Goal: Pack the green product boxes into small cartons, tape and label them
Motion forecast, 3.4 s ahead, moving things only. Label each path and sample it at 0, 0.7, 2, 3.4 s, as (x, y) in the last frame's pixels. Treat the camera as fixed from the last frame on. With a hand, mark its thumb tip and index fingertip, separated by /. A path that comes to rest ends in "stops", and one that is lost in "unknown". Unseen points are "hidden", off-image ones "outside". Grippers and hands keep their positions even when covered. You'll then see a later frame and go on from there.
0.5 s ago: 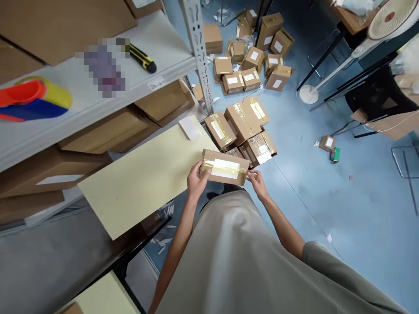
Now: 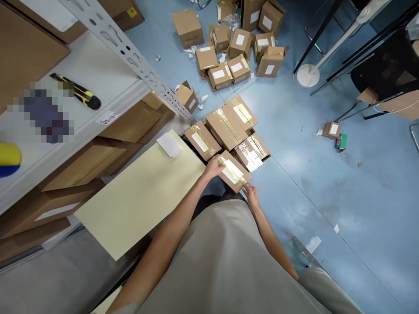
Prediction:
small sealed carton with white labels: (233, 172) (201, 210) stops
left hand: (225, 164)/(224, 156) (196, 183)/(197, 177) outside outside
right hand: (246, 181)/(248, 184) (203, 182)/(197, 182) outside outside

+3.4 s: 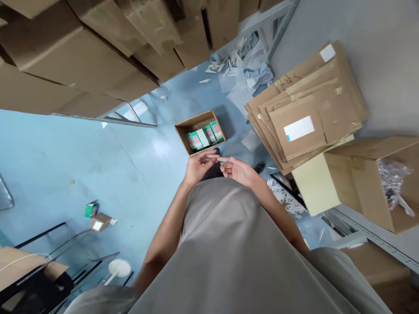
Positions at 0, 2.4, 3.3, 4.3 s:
green product box: hidden (235, 174) (287, 299) outside
right hand: (226, 157)/(218, 160) (235, 188)/(236, 190) outside/(269, 308) outside

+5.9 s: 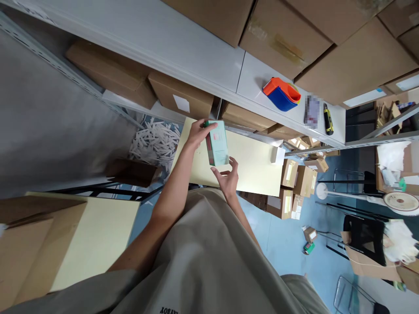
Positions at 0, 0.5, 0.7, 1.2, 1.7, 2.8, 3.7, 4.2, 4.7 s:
green product box: (217, 143) (218, 147) (218, 147) (218, 147) (214, 150) (204, 165) (225, 159) (198, 166) (176, 165)
left hand: (218, 124)/(213, 123) (216, 125)/(213, 126) (216, 126)/(217, 128) (220, 128)/(213, 127) (214, 165)/(205, 155) (202, 154)/(202, 157) (214, 161)/(211, 164) unknown
right hand: (214, 167)/(229, 158) (228, 163)/(224, 166) (227, 163)/(223, 166) (212, 168)/(225, 159) (218, 166)/(216, 165) (197, 182)/(197, 177) (235, 146)/(238, 151) (191, 150)/(195, 148) (166, 151)/(167, 146)

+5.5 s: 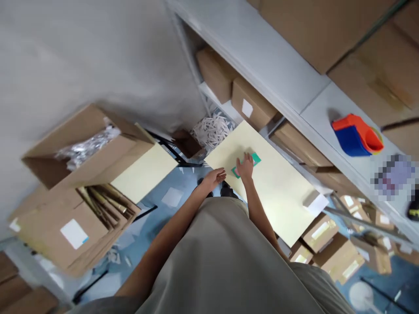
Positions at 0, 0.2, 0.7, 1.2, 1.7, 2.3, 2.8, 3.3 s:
small folding carton with white and blue label: (73, 231) (73, 231) (73, 231) (73, 231) (51, 236) (140, 179) (256, 206) (273, 194)
left hand: (223, 170)/(222, 169) (192, 166)/(192, 165) (95, 233)/(93, 235) (94, 240)/(92, 244) (48, 259)/(45, 258) (106, 203)/(107, 191) (240, 196)/(241, 185) (262, 182)/(260, 179)
right hand: (238, 159)/(243, 153) (205, 160)/(207, 153) (107, 214)/(108, 214) (93, 236)/(99, 235) (42, 255)/(59, 246) (174, 203)/(196, 187) (273, 239)/(277, 239) (280, 215)/(285, 209)

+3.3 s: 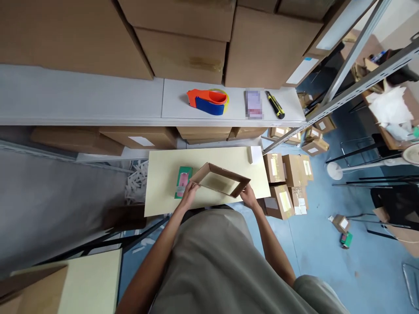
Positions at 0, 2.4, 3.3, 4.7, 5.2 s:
small folding carton with white and blue label: (220, 181) (217, 176) (216, 168) stops
orange and blue tape dispenser: (208, 101) (208, 101) (208, 100) (228, 179) (225, 171)
left hand: (201, 183)/(198, 182) (204, 171)/(200, 169) (209, 129)/(203, 116) (223, 171)/(219, 174) (204, 163)/(202, 169)
right hand: (238, 189)/(239, 180) (234, 168)/(230, 168) (209, 112)/(208, 103) unknown

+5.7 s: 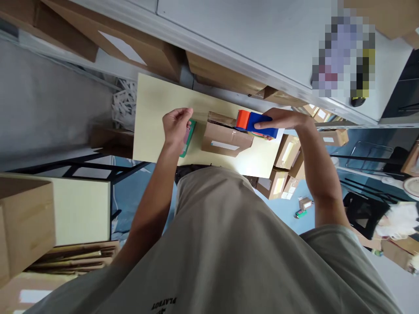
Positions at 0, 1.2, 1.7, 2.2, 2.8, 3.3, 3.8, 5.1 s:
small folding carton with white and blue label: (226, 135) (226, 135) (226, 135) (229, 148) (233, 151) (235, 150) (236, 150) (283, 136)
orange and blue tape dispenser: (256, 123) (248, 146) (244, 145) (243, 145) (250, 151) (275, 160) hidden (263, 1)
left hand: (195, 105)/(190, 113) (196, 129)/(193, 136) (203, 132)/(200, 135) (217, 131)/(218, 119) (226, 136)/(226, 124) (229, 136)/(226, 124) (229, 137)/(226, 124) (281, 41)/(294, 5)
right hand: (254, 130)/(264, 132) (246, 153)/(250, 153) (240, 153)/(249, 152) (239, 154)/(248, 153) (247, 161)/(257, 160) (269, 167)/(278, 167) unknown

